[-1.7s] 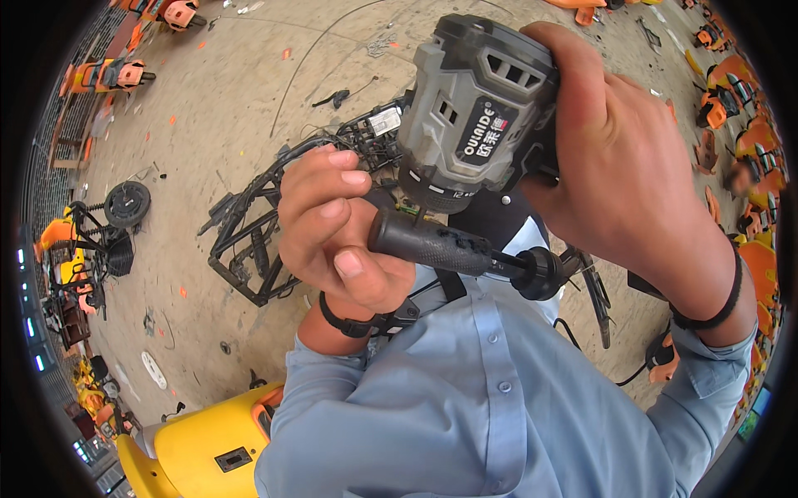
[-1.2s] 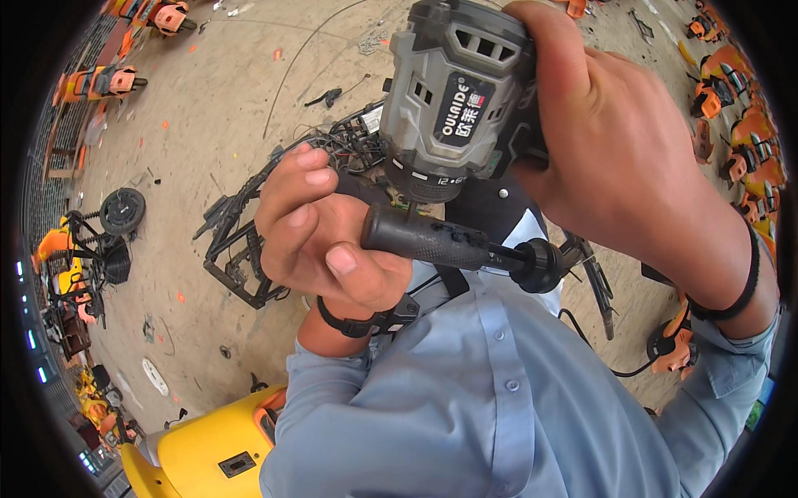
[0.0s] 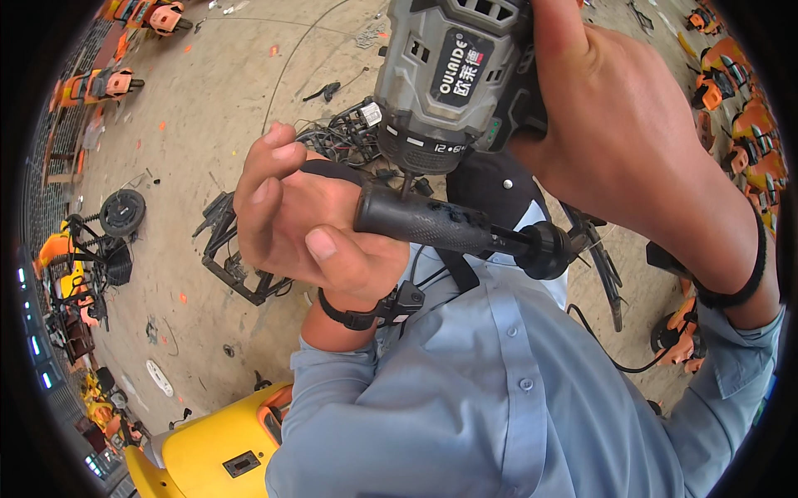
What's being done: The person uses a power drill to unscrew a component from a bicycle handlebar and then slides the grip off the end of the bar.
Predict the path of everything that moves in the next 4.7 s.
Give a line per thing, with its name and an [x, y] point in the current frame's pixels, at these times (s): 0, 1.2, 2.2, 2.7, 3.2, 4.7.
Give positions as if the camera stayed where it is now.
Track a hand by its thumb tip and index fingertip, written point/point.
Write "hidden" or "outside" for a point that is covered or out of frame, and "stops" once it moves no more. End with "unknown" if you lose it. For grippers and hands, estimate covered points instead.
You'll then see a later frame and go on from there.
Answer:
grey and black cordless drill: [458, 75] [442, 63] [442, 59] [450, 62] [478, 70] [367, 91]
handlebar with black rubber grip: [439, 224] [425, 207] [423, 206] [416, 203] [414, 203] [429, 210]
left hand: [325, 229]/[251, 183] [312, 196]/[246, 160] [319, 192]/[250, 157] [315, 182]/[240, 157] [310, 193]/[236, 151] [320, 191]/[204, 120]
right hand: [533, 127]/[552, 29] [506, 122]/outside [504, 96]/outside [509, 95]/outside [507, 121]/[531, 1] [431, 52]/[431, 16]

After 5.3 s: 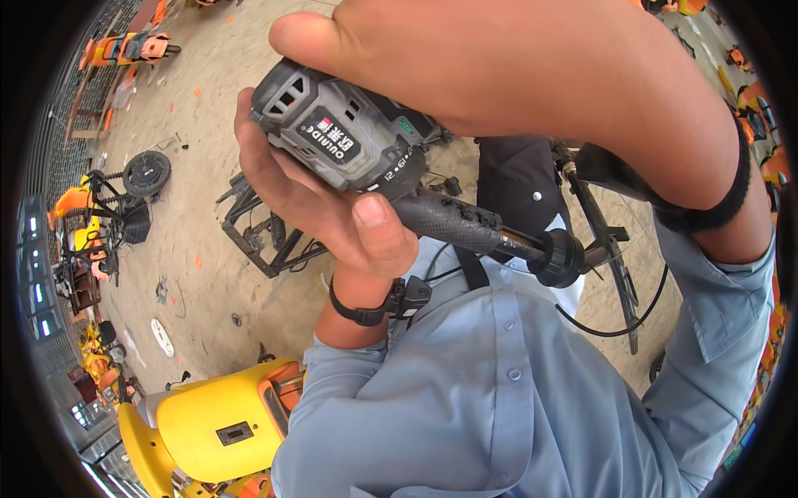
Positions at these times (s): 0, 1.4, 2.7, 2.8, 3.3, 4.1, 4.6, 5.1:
grey and black cordless drill: [339, 131] [376, 125] [373, 138] [347, 124] [422, 123] [423, 144] [423, 165] [421, 182]
handlebar with black rubber grip: [468, 227] [500, 282] stops
left hand: [373, 197]/[226, 120] [395, 189]/[282, 84] [354, 151]/[301, 51] [372, 131]/[311, 47] [371, 172]/[310, 92] [354, 200]/[320, 104] [368, 211]/[336, 113] [381, 228]/[338, 126]
right hand: [403, 67]/[390, 29] [468, 133]/[477, 94] [489, 177]/[516, 138] [495, 182]/[523, 143] [527, 212]/[563, 167] [470, 248]/[379, 83] [442, 244]/[353, 144] [435, 249]/[348, 166]

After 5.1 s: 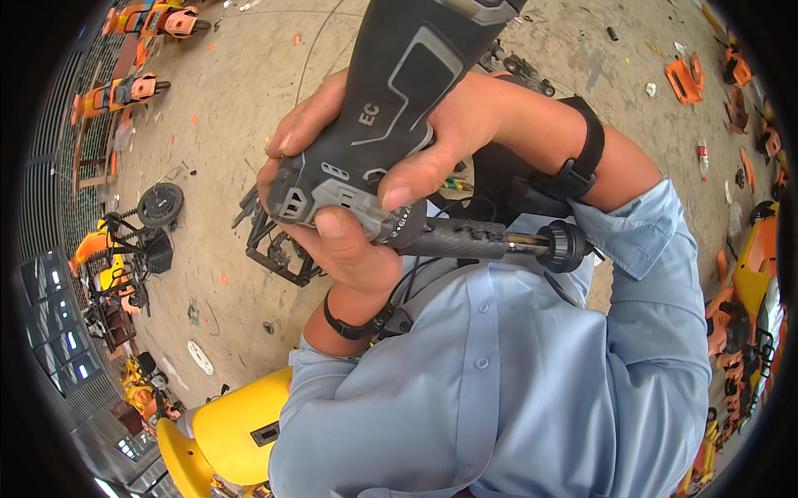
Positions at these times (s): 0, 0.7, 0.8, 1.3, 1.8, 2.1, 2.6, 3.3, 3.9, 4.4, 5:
grey and black cordless drill: [362, 149] [361, 155] [362, 155] [368, 163] [397, 166] [435, 169] [380, 159] [433, 85] [413, 83] [508, 74] [541, 102]
handlebar with black rubber grip: [471, 239] [471, 239] [471, 239] [480, 247] [484, 246] [495, 249] [478, 228] [514, 179] [539, 186] [538, 181] [544, 196]
left hand: [323, 197]/[286, 119] [315, 232]/[269, 156] [312, 237]/[268, 162] [315, 245]/[274, 174] [331, 230]/[292, 154] [365, 230]/[315, 137] [291, 220]/[287, 130] [366, 146]/[322, 77] [467, 136]/[376, 61] [294, 172]/[269, 162] [260, 264]/[280, 261]
right hand: [384, 210]/[292, 150] [507, 248]/[410, 136] [582, 278]/[513, 177] [553, 282]/[559, 214] [543, 270]/[560, 216] [547, 273]/[568, 223] [556, 249]/[565, 201] [588, 178]/[585, 153] [610, 178]/[600, 153] [615, 177]/[601, 153] [624, 191]/[612, 163]

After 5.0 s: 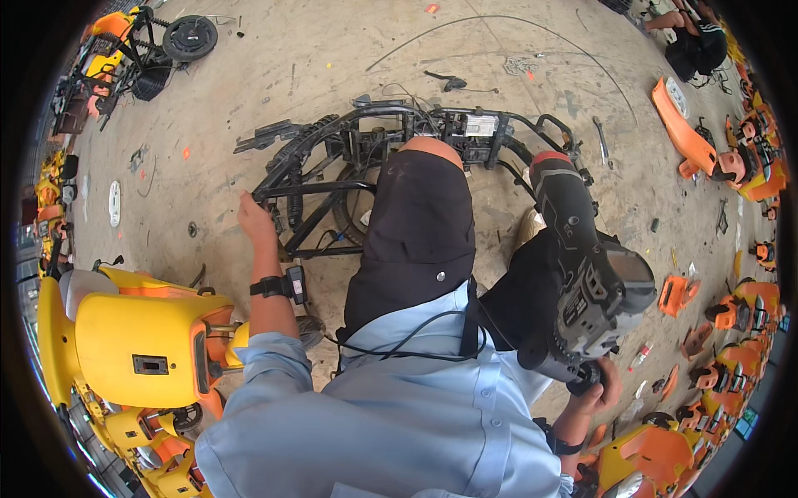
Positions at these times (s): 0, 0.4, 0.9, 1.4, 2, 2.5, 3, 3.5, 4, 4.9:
grey and black cordless drill: [596, 280] [604, 293] [535, 206] [448, 165] [420, 144] [427, 161] [418, 193] [447, 216] [388, 253] [376, 301]
handlebar with black rubber grip: [555, 361] [548, 369] [502, 308] [467, 293] [447, 272] [463, 307] [451, 324] [460, 340] [442, 349] [435, 361]
left hand: [240, 190]/[260, 200] [237, 181]/[253, 192] [237, 137]/[253, 150] [237, 149]/[256, 159] [286, 157]/[272, 114] [443, 249]/[370, 160] [397, 272]/[364, 189] [414, 301]/[378, 192] [401, 327]/[366, 202] [355, 238]/[389, 185]
right hand: [598, 387]/[601, 356] [599, 396]/[606, 363] [566, 357]/[577, 323] [537, 344]/[557, 315] [501, 337]/[543, 309] [529, 385]/[566, 309] [437, 156]/[411, 88] [525, 193]/[518, 162] [499, 237]/[492, 221] [480, 311]/[462, 271]

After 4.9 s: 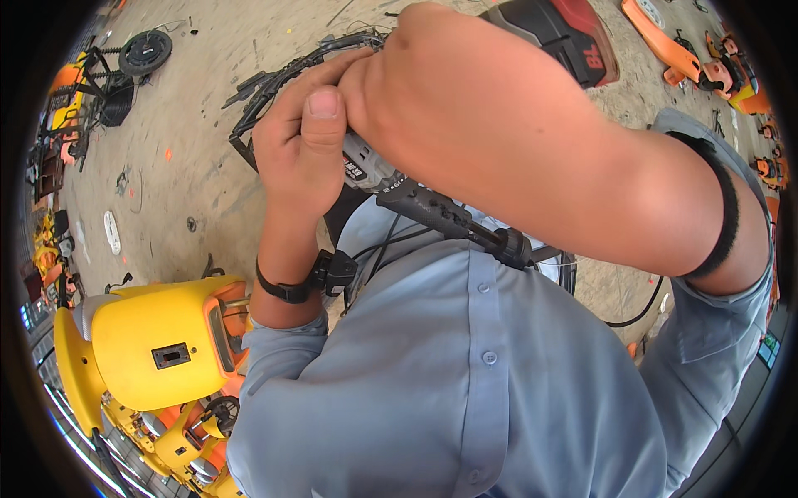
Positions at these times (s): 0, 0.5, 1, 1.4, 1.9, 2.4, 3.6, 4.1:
grey and black cordless drill: [364, 164] [346, 173] [500, 34] [495, 32] [461, 24] [417, 17] [394, 10] [364, 183]
left hand: [326, 84]/[357, 57] [301, 105]/[337, 79] [291, 105]/[329, 84] [278, 114]/[324, 106] [331, 119]/[325, 106] [321, 121]/[317, 106] [295, 111]/[305, 90] [295, 112]/[304, 89]
right hand: [478, 161]/[449, 123] [445, 162]/[417, 127] [427, 157]/[395, 122] [413, 152]/[383, 120] [449, 135]/[414, 101] [461, 135]/[428, 100] [452, 122]/[421, 87] [440, 122]/[408, 87]

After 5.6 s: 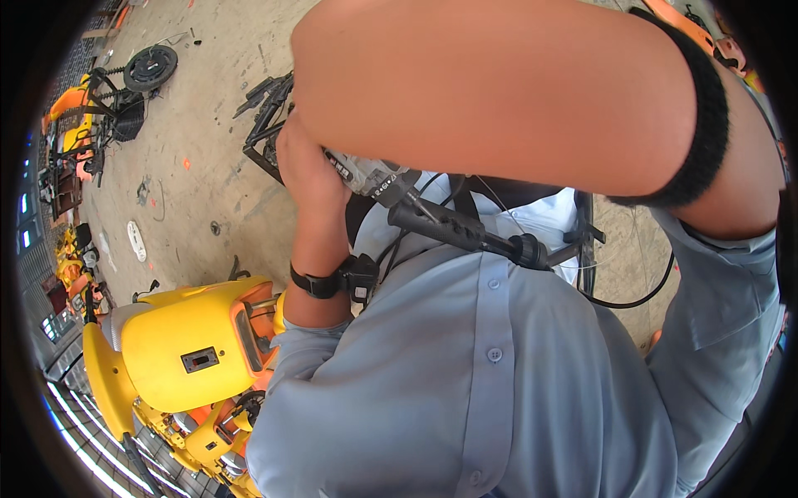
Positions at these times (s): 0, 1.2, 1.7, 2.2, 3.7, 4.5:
grey and black cordless drill: [368, 177] [620, 223] [548, 243] [545, 249] [538, 272] [519, 213]
handlebar with black rubber grip: [449, 227] [481, 223] [444, 224] [440, 222] [425, 204] [408, 204]
left hand: [299, 113]/[331, 95] [452, 160]/[459, 159] [413, 170]/[424, 202] [407, 173]/[427, 193] [368, 225]/[379, 131] [382, 214]/[377, 125]
right hand: [455, 107]/[411, 71] [603, 279]/[595, 217] [559, 297]/[535, 236] [544, 287]/[518, 235] [531, 287]/[528, 244] [536, 262]/[509, 218]

